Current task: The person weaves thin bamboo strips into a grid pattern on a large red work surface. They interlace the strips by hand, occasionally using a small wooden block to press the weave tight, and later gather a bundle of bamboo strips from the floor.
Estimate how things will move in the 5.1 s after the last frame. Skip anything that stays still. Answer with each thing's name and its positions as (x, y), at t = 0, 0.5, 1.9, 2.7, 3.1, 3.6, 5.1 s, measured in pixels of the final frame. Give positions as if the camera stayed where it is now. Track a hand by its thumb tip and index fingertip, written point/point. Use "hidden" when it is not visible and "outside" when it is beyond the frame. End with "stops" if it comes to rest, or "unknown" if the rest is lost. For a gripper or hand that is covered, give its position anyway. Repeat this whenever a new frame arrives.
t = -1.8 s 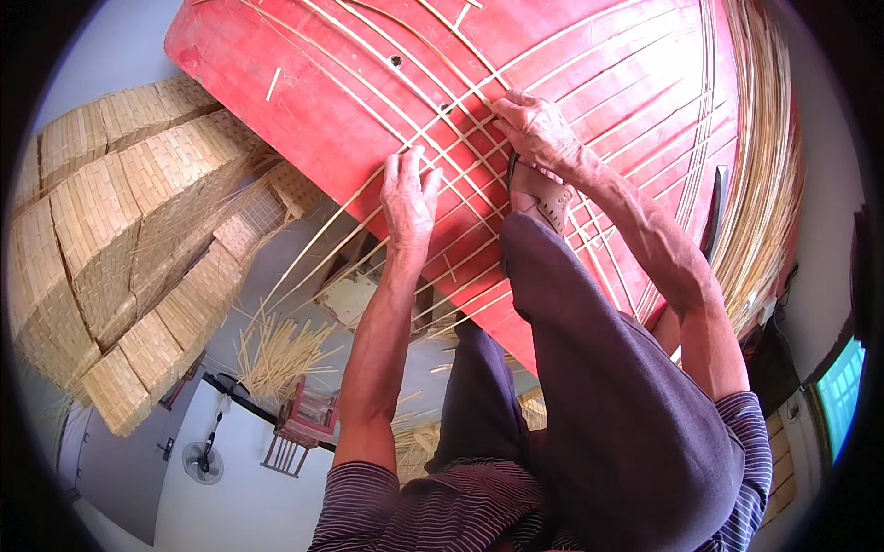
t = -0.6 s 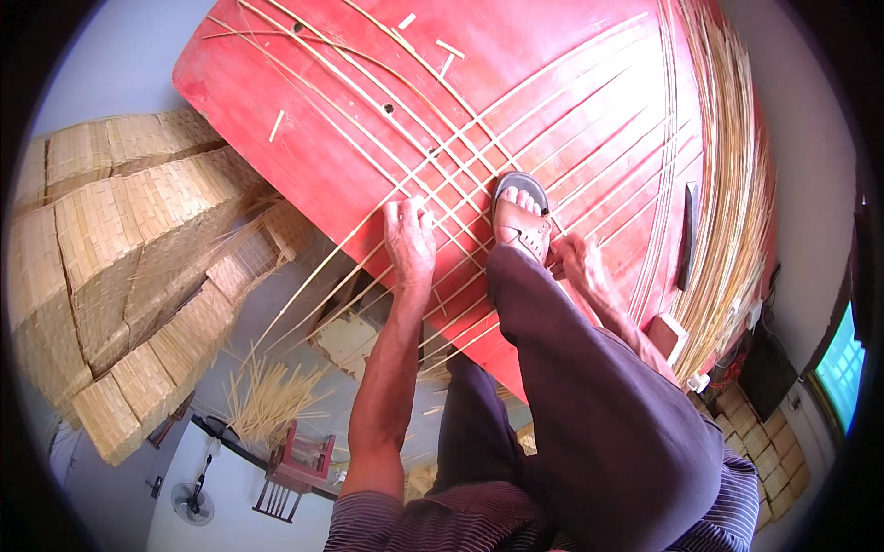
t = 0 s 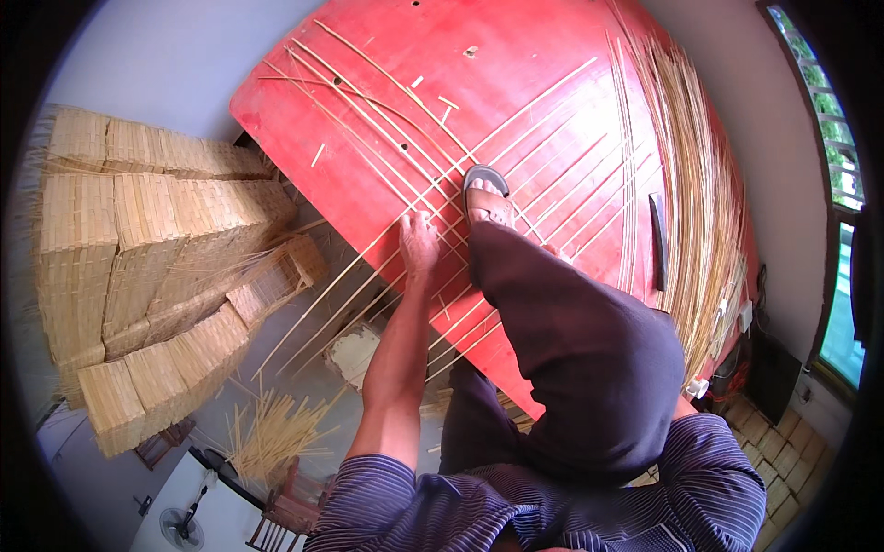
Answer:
thin bamboo cross strip: hidden hidden hidden hidden (629, 265) (631, 257) (636, 246)
long bamboo strip: (468, 155) (468, 155) (441, 104) (470, 131) (492, 128) (484, 132) (475, 140)
long bamboo strip: (449, 181) (449, 181) (419, 124) (452, 151) (475, 145) (466, 150) (456, 160)
long bamboo strip: (435, 214) (435, 214) (406, 157) (424, 178) (444, 170) (438, 174) (432, 180)
left hand: (432, 229)/(427, 218) (408, 200)/(398, 193) (411, 127)/(412, 122) (388, 106)/(394, 96) (384, 83)/(391, 75) (361, 80)/(384, 79) (354, 80)/(383, 81)
right hand: (550, 274)/(549, 282) (502, 188)/(504, 192) (448, 132)/(448, 137) (620, 220)/(625, 225) (637, 253)/(639, 254) (637, 250)/(636, 249) (638, 242)/(640, 246)

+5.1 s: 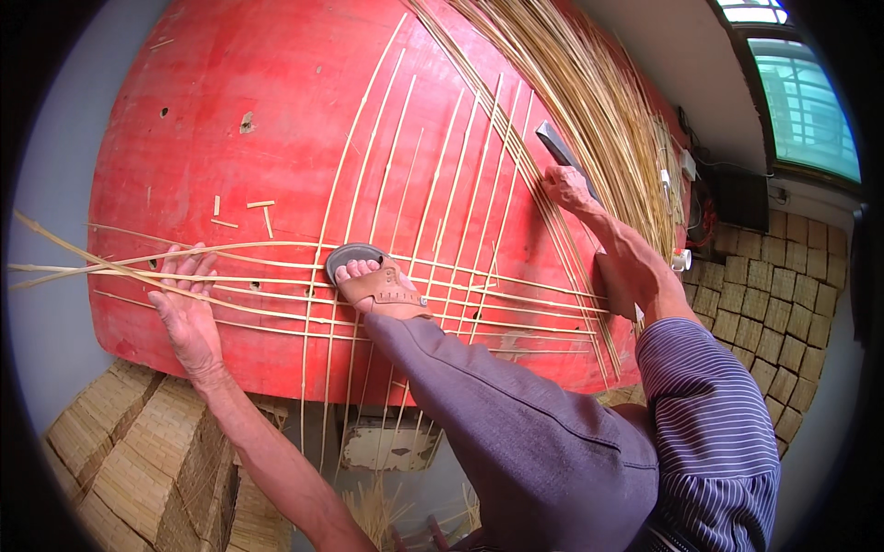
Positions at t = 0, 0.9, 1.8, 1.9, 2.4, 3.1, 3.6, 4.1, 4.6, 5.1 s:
thin bamboo cross strip: (548, 184) (355, 96) (277, 245) (277, 244) (276, 244) (277, 281) (290, 288) stops
long bamboo strip: (301, 298) (301, 298) (301, 298) (301, 298) (301, 298) (301, 298) (301, 298) (301, 298) (301, 316) (298, 317)
left hand: (148, 294)/(177, 245) (146, 284)/(176, 247) (229, 396)/(234, 381) (234, 408)/(238, 391) (239, 405)/(247, 391) (273, 354)/(261, 346) (265, 346)/(250, 344) (218, 319)/(217, 316) (206, 295)/(207, 295) (200, 312)/(199, 303)
right hand: (548, 179)/(552, 181) (353, 84)/(332, 83) (304, 152)/(306, 140) (305, 154)/(302, 141) (305, 156)/(301, 139) (286, 222)/(278, 217) (277, 223)/(275, 217) (259, 252)/(260, 251) (256, 257)/(256, 263) (251, 258)/(252, 268)

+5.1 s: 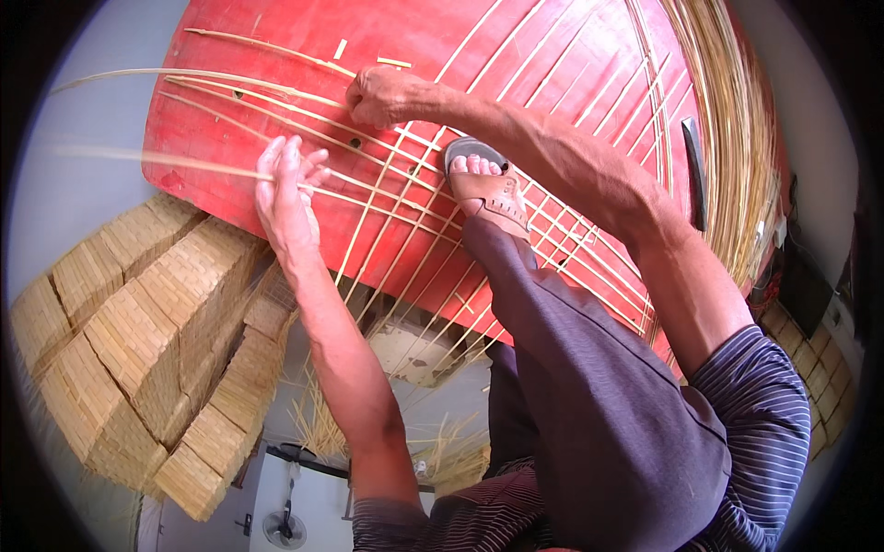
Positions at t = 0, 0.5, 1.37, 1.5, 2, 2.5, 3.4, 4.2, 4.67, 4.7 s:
thin bamboo cross strip: hidden hidden (657, 203) (657, 198) (724, 182) (352, 93) (360, 111) (353, 119) (365, 135) (366, 136)
long bamboo strip: (420, 141) (366, 116) (420, 140) (419, 141) (435, 140) (427, 140) (413, 141) stops
long bamboo strip: (387, 195) (409, 154) (404, 172) (403, 175) (418, 170) (392, 195) (393, 174) stops
long bamboo strip: hidden (393, 184) (385, 206) (384, 209) (400, 205) (385, 207) (375, 212) stops
left hand: (277, 158)/(276, 150) (271, 106)/(274, 90) (159, 149)/(205, 96) (161, 149)/(205, 99) (158, 156)/(211, 97) (235, 130)/(250, 78) (264, 250)/(273, 237) (297, 218)/(290, 216) (338, 209)/(327, 202) (340, 209)/(329, 202)
right hand: (355, 118)/(352, 129) (363, 131)/(364, 123) (669, 190)/(669, 190) (668, 187)/(668, 187) (711, 164)/(709, 165) (343, 88)/(326, 86) (421, 23)/(421, 10) (406, 39)/(409, 25) (412, 63)/(406, 55) (413, 63)/(409, 56)

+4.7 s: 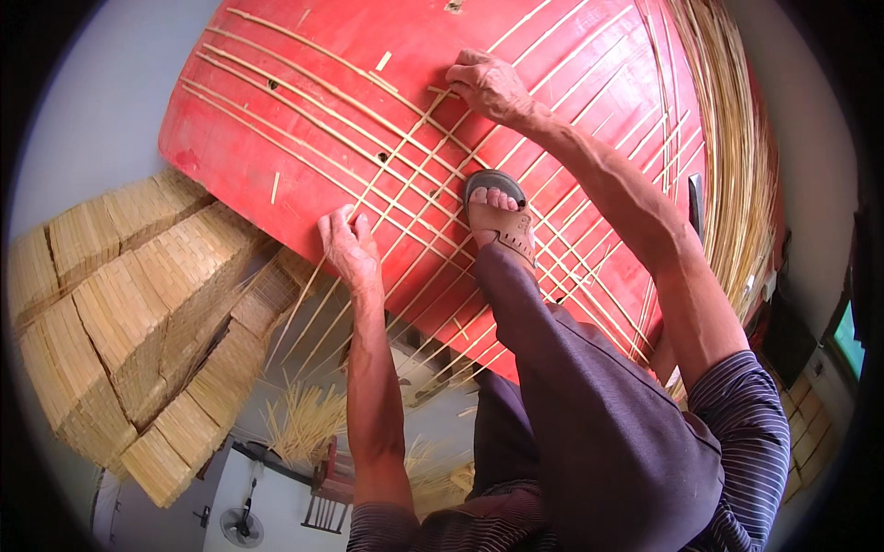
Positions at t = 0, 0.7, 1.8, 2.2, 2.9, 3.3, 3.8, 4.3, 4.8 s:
long bamboo strip: (459, 142) (459, 142) (459, 142) (459, 142) (459, 142) (459, 142) (459, 142) (422, 112) (421, 112)
short bamboo offcut: (442, 91) (442, 91) (442, 91) (442, 91) (444, 90) (476, 54) stops
left hand: (358, 216)/(348, 207) (362, 215)/(351, 207) (362, 213)/(353, 208) (362, 214)/(352, 210) (362, 214)/(353, 207) (363, 212)/(354, 206) (357, 157)/(349, 145) (362, 64)/(356, 77) (365, 64)/(363, 73)
right hand: (454, 87)/(452, 79) (432, 100)/(435, 88) (425, 84)/(416, 59) (426, 103)/(418, 84) (463, 137)/(442, 124) (488, 121)/(482, 81) (452, 131)/(457, 140) (438, 117)/(441, 138) (439, 119)/(438, 136)

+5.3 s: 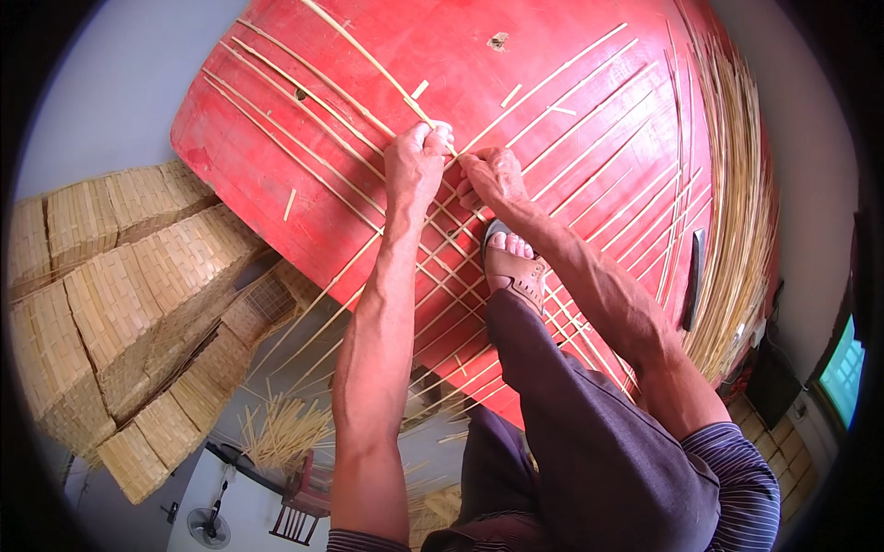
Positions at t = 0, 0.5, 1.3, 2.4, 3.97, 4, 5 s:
thin bamboo cross strip: (447, 167) (447, 167) (447, 167) (448, 181) (435, 197) (369, 266) (369, 266)
long bamboo strip: (449, 146) (449, 146) (453, 163) (456, 153) (465, 183) stops
long bamboo strip: (467, 203) (467, 203) (467, 203) (467, 203) (467, 203) (467, 203) (425, 163)
long bamboo strip: (453, 216) (453, 216) (453, 216) (453, 216) (453, 216) (453, 216) (412, 180)
left hand: (444, 127)/(446, 129) (449, 142)/(451, 140) (460, 160)/(459, 152) (397, 226)/(381, 207) (392, 217)/(374, 199) (388, 207)/(371, 192) (426, 156)/(432, 157)
right hand: (466, 157)/(462, 174) (464, 157)/(459, 173) (463, 156)/(457, 177) (466, 156)/(462, 171) (464, 166)/(463, 184) (459, 172)/(458, 191) (443, 174)/(444, 195)

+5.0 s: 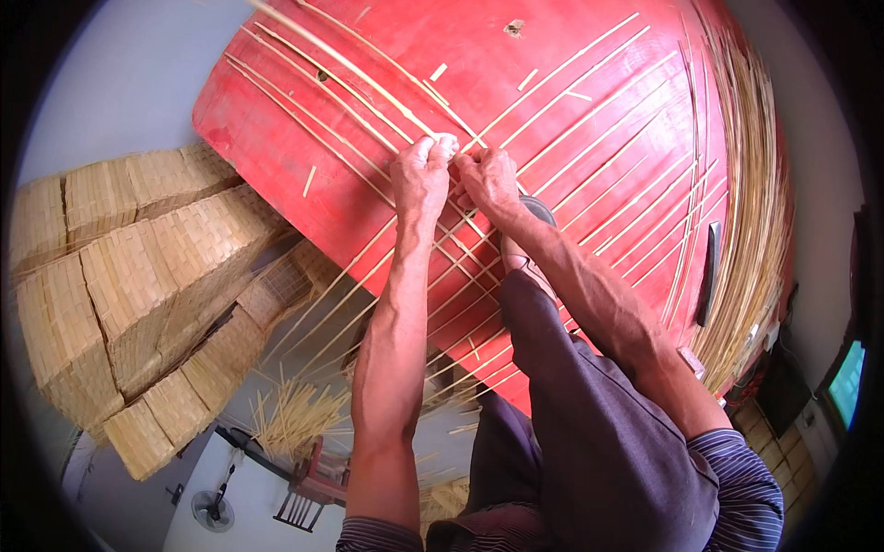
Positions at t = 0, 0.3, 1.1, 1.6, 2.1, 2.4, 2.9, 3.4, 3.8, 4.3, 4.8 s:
long bamboo strip: (442, 144) (447, 151) (471, 196) stops
long bamboo strip: (423, 155) (416, 148) (420, 162) (428, 163) (433, 176) stops
long bamboo strip: (437, 185) (437, 185) (416, 183) (402, 182) (392, 194) (395, 215) stops
long bamboo strip: (418, 213) (418, 213) (418, 213) (418, 213) (418, 213) (388, 193) (392, 192) (400, 193) (408, 191) stops
long bamboo strip: (417, 235) (417, 235) (417, 235) (417, 235) (417, 235) (417, 235) (417, 235) (391, 223) (371, 214) (375, 210) (373, 220)
left hand: (443, 136)/(449, 138) (376, 109)/(370, 118) (423, 152)/(427, 150) (396, 135)/(395, 134) (392, 147)/(394, 148) (354, 140)/(354, 151) (381, 156)/(376, 153) (391, 171)/(402, 176) (339, 151)/(335, 154) (372, 165)/(375, 165) (371, 186)/(380, 190)
right hand: (460, 156)/(461, 177) (448, 169)/(449, 190) (447, 167)/(450, 190) (432, 180)/(434, 197) (431, 182)/(432, 202) (410, 197)/(415, 212) (410, 196)/(414, 209) (415, 193)/(417, 212) (404, 206)/(407, 221) (409, 203)/(411, 224) (406, 204)/(409, 230)

